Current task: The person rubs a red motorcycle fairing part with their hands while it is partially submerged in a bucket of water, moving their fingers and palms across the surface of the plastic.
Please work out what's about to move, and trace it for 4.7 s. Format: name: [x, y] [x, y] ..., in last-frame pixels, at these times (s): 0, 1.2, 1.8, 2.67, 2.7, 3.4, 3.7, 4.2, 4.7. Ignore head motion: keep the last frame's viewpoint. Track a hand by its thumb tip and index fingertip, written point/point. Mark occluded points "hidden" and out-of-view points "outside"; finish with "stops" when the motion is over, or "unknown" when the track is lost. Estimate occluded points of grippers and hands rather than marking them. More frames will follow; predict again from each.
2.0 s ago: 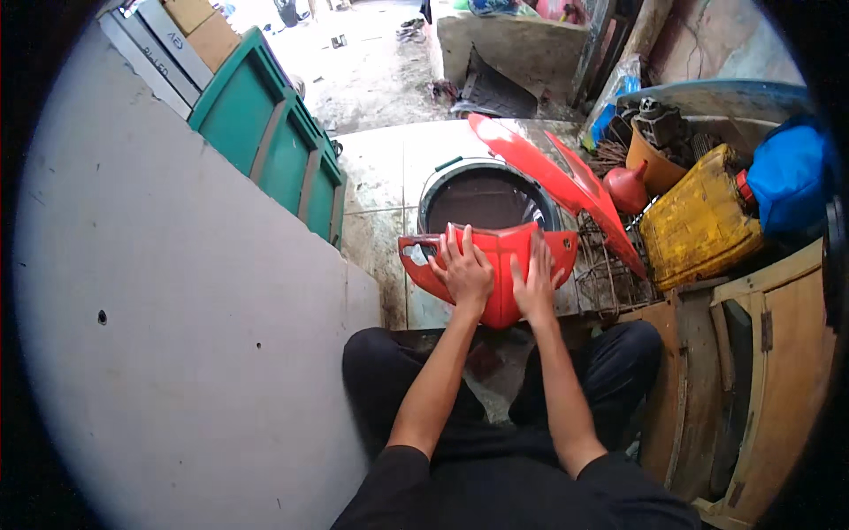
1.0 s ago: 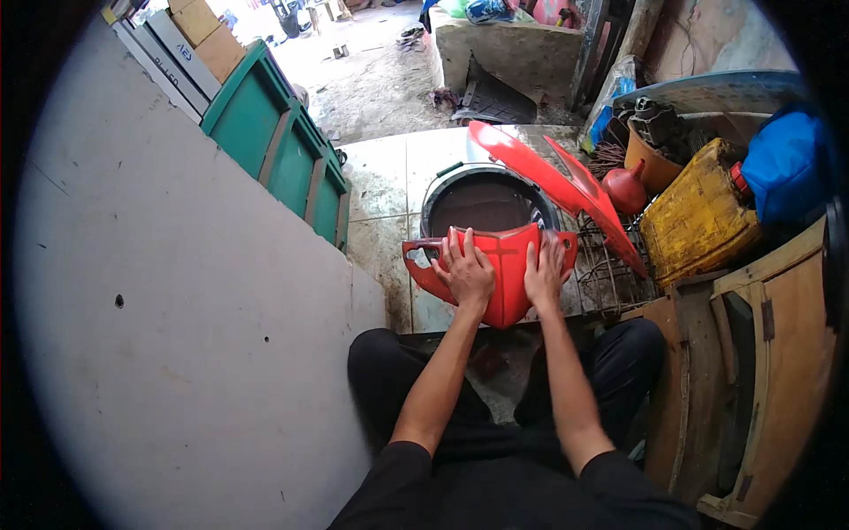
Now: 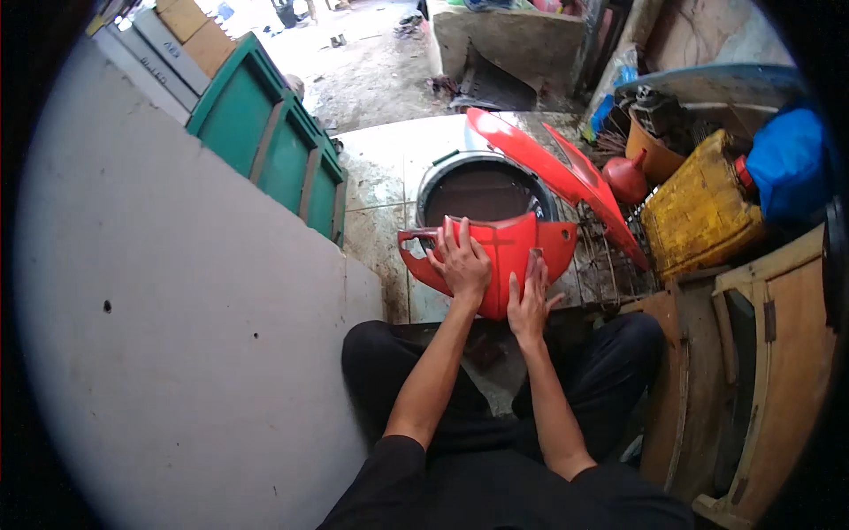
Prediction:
small piece of sandpaper: [536, 254] [532, 250] [540, 243] [556, 219] [551, 222] [559, 214] [556, 242] [553, 255] [549, 234]
right hand: [510, 276]/[535, 254] [507, 273]/[536, 250] [516, 265]/[542, 247] [537, 232]/[554, 219] [536, 235]/[553, 221] [548, 225]/[554, 210] [541, 256]/[551, 240] [542, 265]/[549, 249] [543, 248]/[546, 234]

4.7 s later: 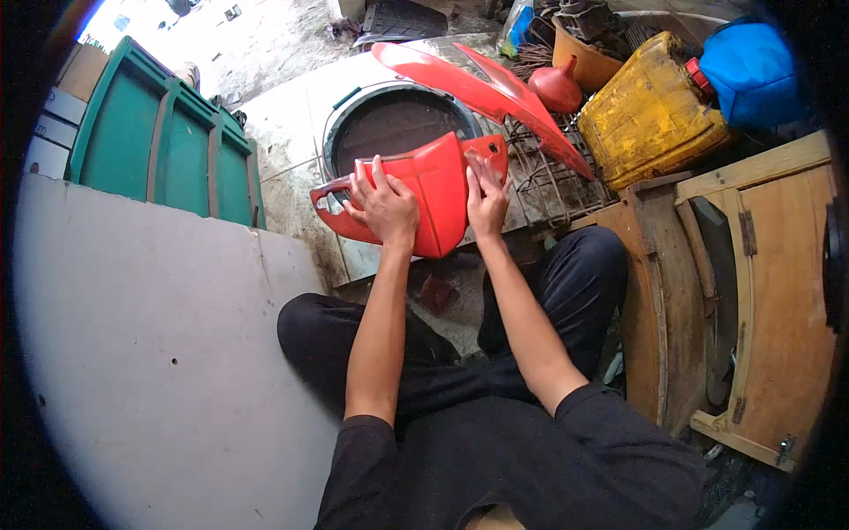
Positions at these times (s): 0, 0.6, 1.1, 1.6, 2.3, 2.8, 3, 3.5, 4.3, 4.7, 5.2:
small piece of sandpaper: [474, 158] [477, 176] [506, 187] [479, 220] [476, 202] [494, 188] [497, 179] [503, 173] [466, 204] [494, 174] [503, 156]
right hand: [469, 174]/[470, 157] [472, 195]/[476, 177] [508, 181]/[495, 180] [498, 202]/[487, 195] [478, 205]/[485, 190] [485, 196]/[493, 178] [491, 185]/[495, 171] [494, 179]/[499, 165] [457, 222]/[463, 197] [487, 184]/[492, 168] [501, 166]/[502, 153]

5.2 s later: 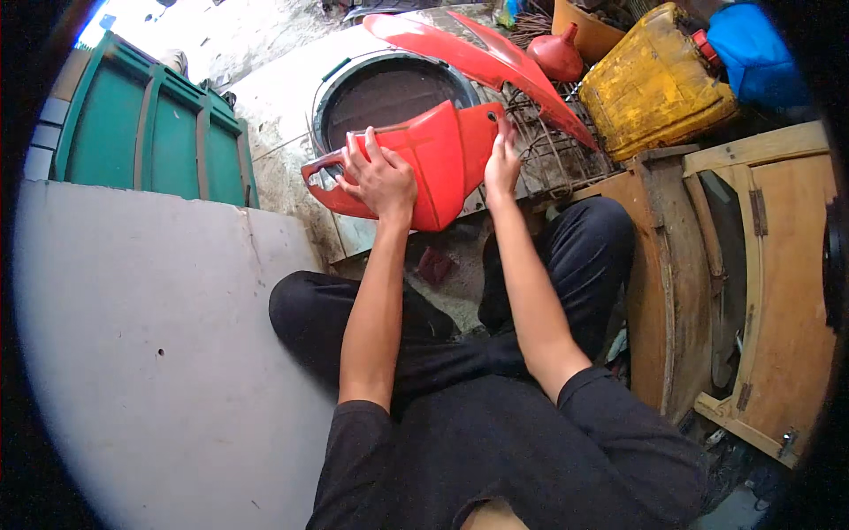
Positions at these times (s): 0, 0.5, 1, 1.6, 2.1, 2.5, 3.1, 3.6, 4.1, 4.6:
small piece of sandpaper: [504, 125] [515, 102] [499, 96] [507, 99] [504, 95] [502, 118] [500, 111] [488, 124] [497, 133] [500, 121]
right hand: [502, 135]/[502, 122] [515, 105]/[507, 101] [500, 98]/[496, 98] [509, 103]/[502, 100] [503, 98]/[498, 92] [495, 122]/[497, 109] [493, 118]/[494, 105] [483, 135]/[487, 121] [491, 142]/[491, 129] [497, 127]/[495, 113]

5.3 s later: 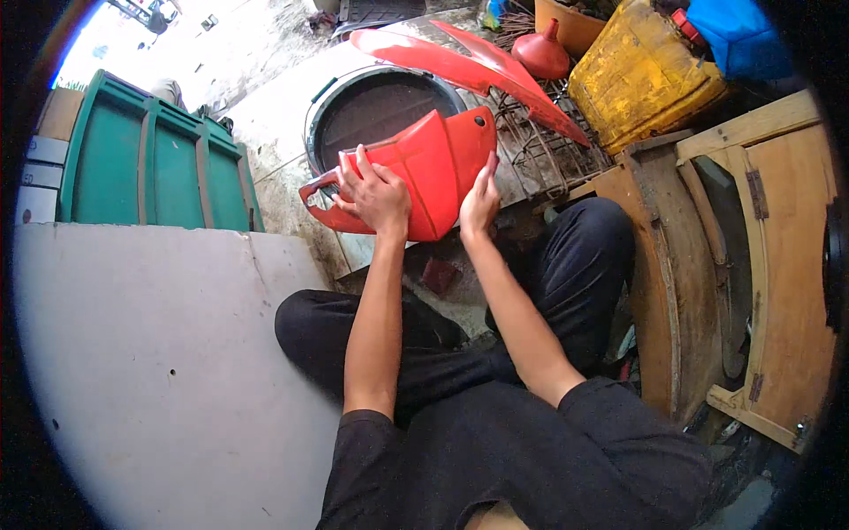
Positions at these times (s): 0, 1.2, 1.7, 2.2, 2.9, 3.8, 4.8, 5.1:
small piece of sandpaper: [492, 160] [481, 191] [472, 198] [461, 204] [448, 166] [476, 102] [450, 116] [455, 113]
right hand: [488, 167]/[489, 154] [487, 185]/[475, 181] [480, 200]/[472, 185] [455, 214]/[458, 196] [446, 184]/[449, 160] [471, 112]/[475, 105] [448, 124]/[446, 122] [460, 120]/[457, 115]

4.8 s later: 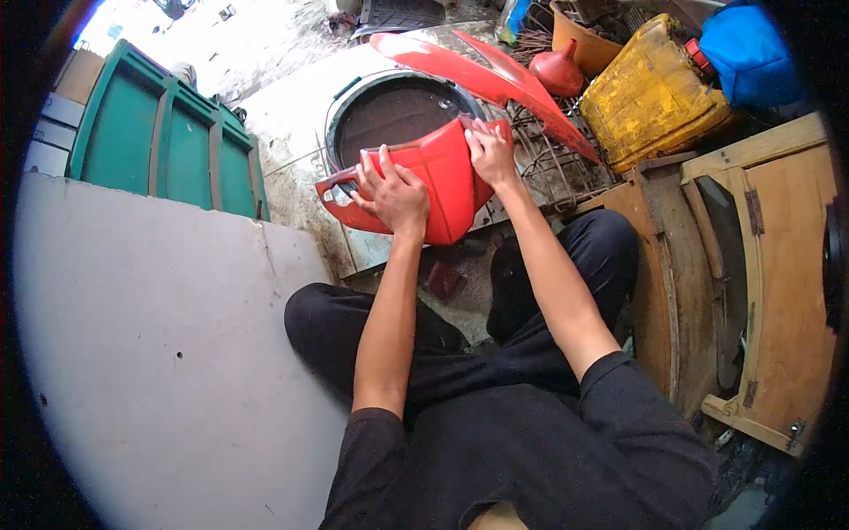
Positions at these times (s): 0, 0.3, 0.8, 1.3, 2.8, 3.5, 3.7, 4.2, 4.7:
small piece of sandpaper: [470, 123] [475, 121] [499, 114] [485, 114] [494, 113] [500, 115] [480, 118] [495, 117] [503, 106]
right hand: [468, 131]/[465, 129] [479, 128]/[476, 123] [493, 123]/[493, 125] [481, 124]/[479, 128] [495, 121]/[496, 119] [490, 127]/[490, 127] [488, 125]/[489, 119] [497, 126]/[496, 120] [503, 110]/[503, 116]

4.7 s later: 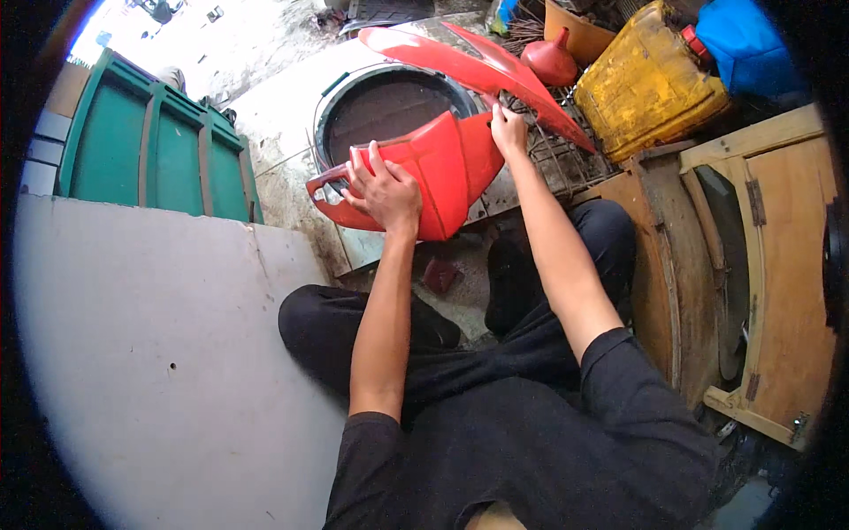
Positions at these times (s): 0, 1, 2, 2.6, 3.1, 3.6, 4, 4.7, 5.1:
small piece of sandpaper: [494, 101] [491, 113] [475, 141] [455, 117] [457, 141] [459, 140] [458, 112] [467, 123] [462, 117]
right hand: [494, 105]/[493, 111] [488, 121]/[490, 127] [472, 157]/[474, 141] [454, 134]/[456, 118] [456, 157]/[461, 137] [458, 155]/[461, 138] [456, 122]/[459, 112] [471, 133]/[471, 123] [468, 131]/[465, 128]

